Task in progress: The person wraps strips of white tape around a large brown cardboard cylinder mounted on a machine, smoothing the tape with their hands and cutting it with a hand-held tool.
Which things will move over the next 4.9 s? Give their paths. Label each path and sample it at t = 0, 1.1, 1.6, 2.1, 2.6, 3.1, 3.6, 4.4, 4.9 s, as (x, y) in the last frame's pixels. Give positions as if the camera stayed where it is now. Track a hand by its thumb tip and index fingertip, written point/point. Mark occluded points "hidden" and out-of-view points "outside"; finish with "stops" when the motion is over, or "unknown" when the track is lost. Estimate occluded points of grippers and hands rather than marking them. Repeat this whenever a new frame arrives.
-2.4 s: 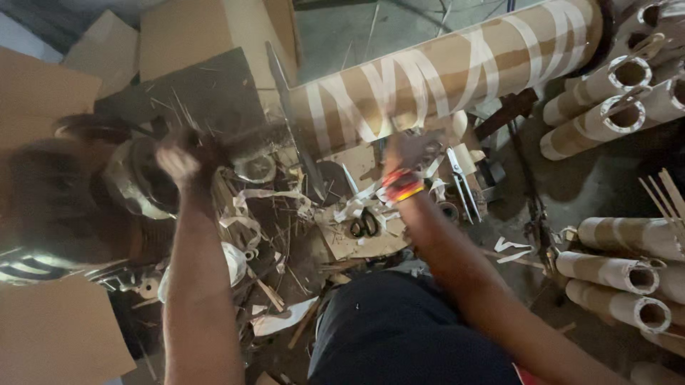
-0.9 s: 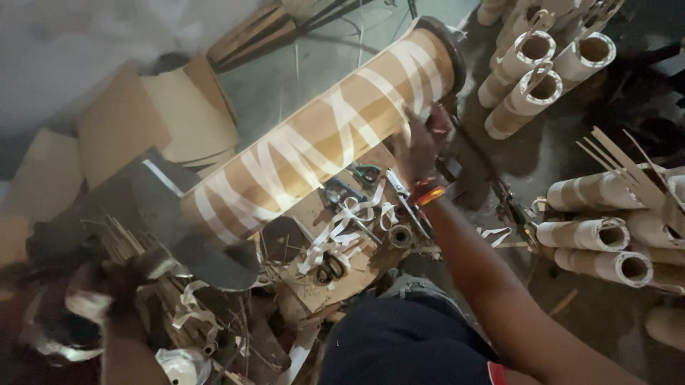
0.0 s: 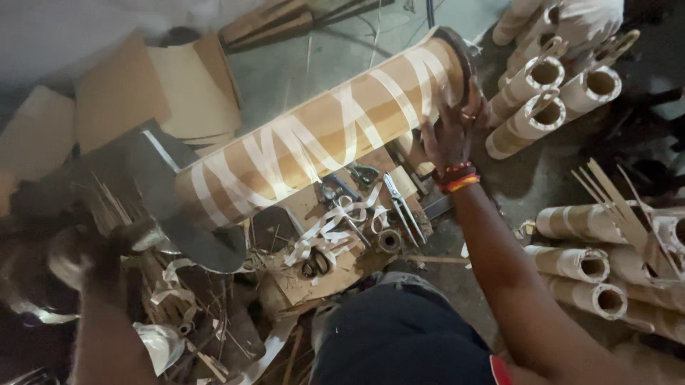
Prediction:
left hand: (187, 173)/(159, 163) (153, 158)/(132, 147) (156, 176)/(150, 173) (127, 173)/(117, 180) (117, 177)/(98, 169) (128, 168)/(109, 160) (134, 164)/(114, 154) (131, 187)/(112, 180) (124, 185)/(115, 183)
right hand: (426, 121)/(441, 99) (193, 218)/(191, 188) (236, 248)/(236, 248) (475, 148)/(485, 124) (487, 99)/(507, 61) (508, 98)/(522, 57) (507, 94)/(526, 49) (504, 98)/(517, 50) (471, 114)/(482, 63)

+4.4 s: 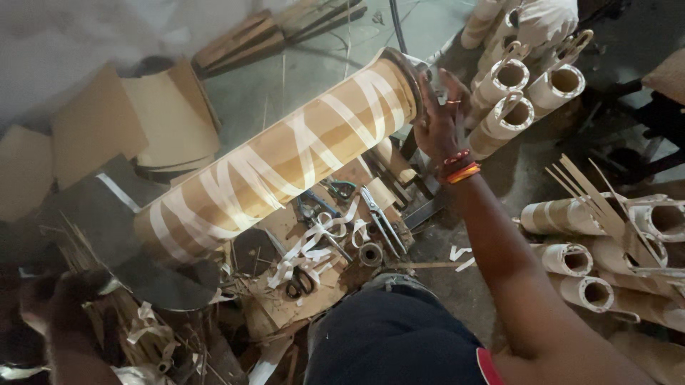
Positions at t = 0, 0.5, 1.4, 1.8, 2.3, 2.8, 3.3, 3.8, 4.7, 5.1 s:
long white tape strip: (305, 242) (305, 242) (305, 242) (305, 242) (305, 226) (298, 257) (298, 294) (303, 265) (353, 189) (352, 151)
left hand: (82, 278)/(61, 276) (76, 277)/(65, 277) outside (192, 345)/(172, 340) (312, 239)/(296, 231) (313, 254)/(309, 248) (301, 296)/(289, 275) (247, 324)/(244, 317) (254, 273)/(257, 278) (247, 228)/(245, 234)
right hand: (427, 120)/(424, 79) (401, 141)/(396, 97) (331, 192)/(308, 164) (357, 264)/(348, 248) (415, 280)/(412, 259) (383, 253)/(374, 226) (339, 280)/(303, 251) (400, 201)/(367, 167) (468, 106)/(458, 82) (459, 70)/(456, 48)

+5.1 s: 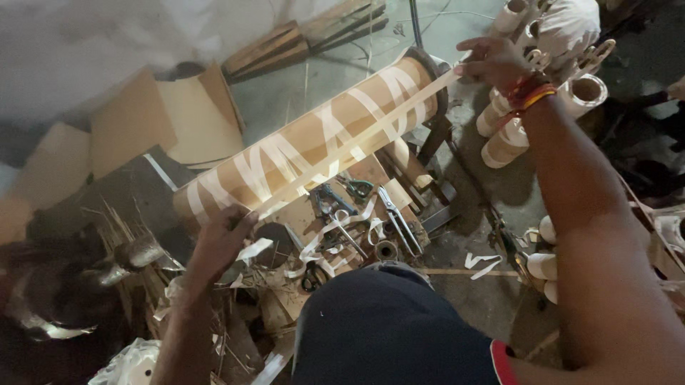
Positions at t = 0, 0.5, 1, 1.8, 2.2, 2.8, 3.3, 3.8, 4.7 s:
long white tape strip: (351, 147) (345, 142) (342, 140) (343, 142) (344, 138) (344, 139) (340, 141) (337, 144) (322, 155)
left hand: (250, 216)/(249, 222) (257, 204)/(247, 209) (250, 198)/(239, 201) (249, 203)/(240, 208) (249, 201)/(241, 206) (249, 199)/(239, 205) (244, 203)/(235, 206) (233, 213)/(227, 207) (201, 235)/(208, 231)
right hand: (460, 71)/(459, 50) (452, 66)/(457, 45) (442, 73)/(455, 53) (453, 68)/(459, 59) (455, 69)/(463, 60) (452, 89)/(463, 60) (459, 71)/(473, 51) (427, 119)/(431, 84) (418, 118)/(425, 83)

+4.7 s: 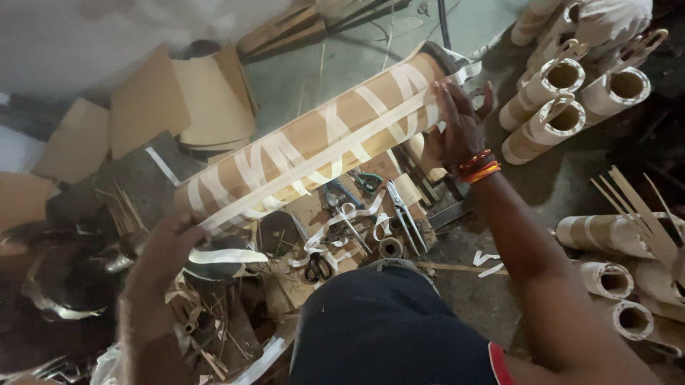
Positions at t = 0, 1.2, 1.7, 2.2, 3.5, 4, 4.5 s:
long white tape strip: (326, 157) (296, 169) stops
left hand: (202, 231)/(210, 227) (143, 256)/(150, 248) (131, 256)/(137, 238) (133, 254)/(137, 237) (134, 263)/(137, 246) (135, 256)/(140, 239) (136, 260)/(139, 244)
right hand: (431, 122)/(441, 85) (435, 121)/(444, 81) (441, 106)/(449, 77) (441, 93)/(450, 72) (402, 133)/(415, 94) (374, 151)/(386, 114) (372, 149)/(385, 111)

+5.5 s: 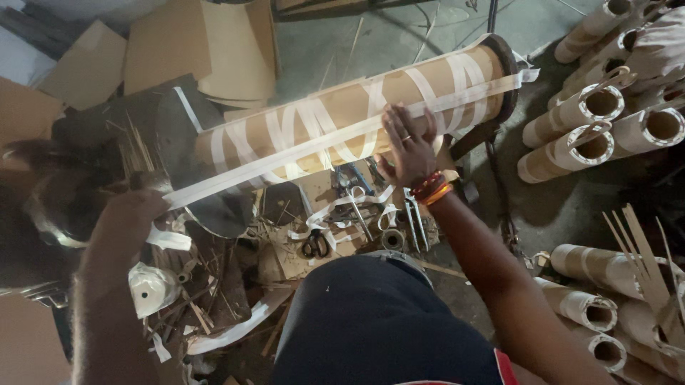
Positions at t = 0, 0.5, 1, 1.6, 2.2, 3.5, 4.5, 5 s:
long white tape strip: (334, 138) (323, 142) (316, 142) (328, 132) (325, 128) (320, 124) (316, 125) (347, 111)
left hand: (162, 205)/(168, 212) (169, 208)/(173, 211) (166, 198)/(172, 205) (176, 191)/(182, 191) (183, 182)/(181, 179) (183, 178)/(162, 172) (149, 186)/(151, 177) (211, 158)/(214, 159)
right hand: (379, 150)/(388, 112) (355, 163)/(357, 126) (316, 182)/(313, 143) (279, 195)/(271, 159) (249, 202)/(234, 166) (218, 192)/(213, 141) (199, 208)/(196, 153) (214, 206)/(209, 145)

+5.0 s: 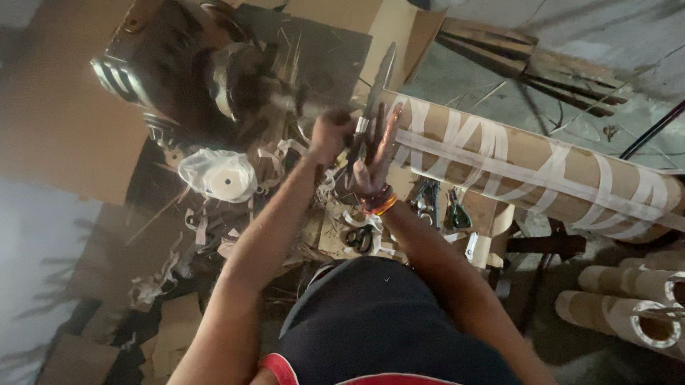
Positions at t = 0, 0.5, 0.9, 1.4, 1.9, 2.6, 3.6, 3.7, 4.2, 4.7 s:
long white tape strip: (508, 171) (507, 169) (510, 177) (510, 177) (510, 177) (520, 179) (504, 189) (503, 191) stops
left hand: (357, 123)/(356, 125) (326, 149)/(321, 146) (377, 195)/(379, 177) (381, 189)/(374, 169) (383, 190)/(372, 178) (395, 191)/(391, 161) (391, 194)/(378, 154) (390, 193)/(377, 154) (389, 193)/(379, 155) (395, 194)/(382, 155)
right hand: (359, 166)/(394, 118) (372, 142)/(393, 106) (378, 120)/(403, 78) (377, 117)/(399, 66) (375, 125)/(391, 78) (466, 203)/(498, 180) (587, 244)/(646, 238) (593, 248)/(654, 244) (621, 260)/(679, 255) (604, 262)/(660, 252)

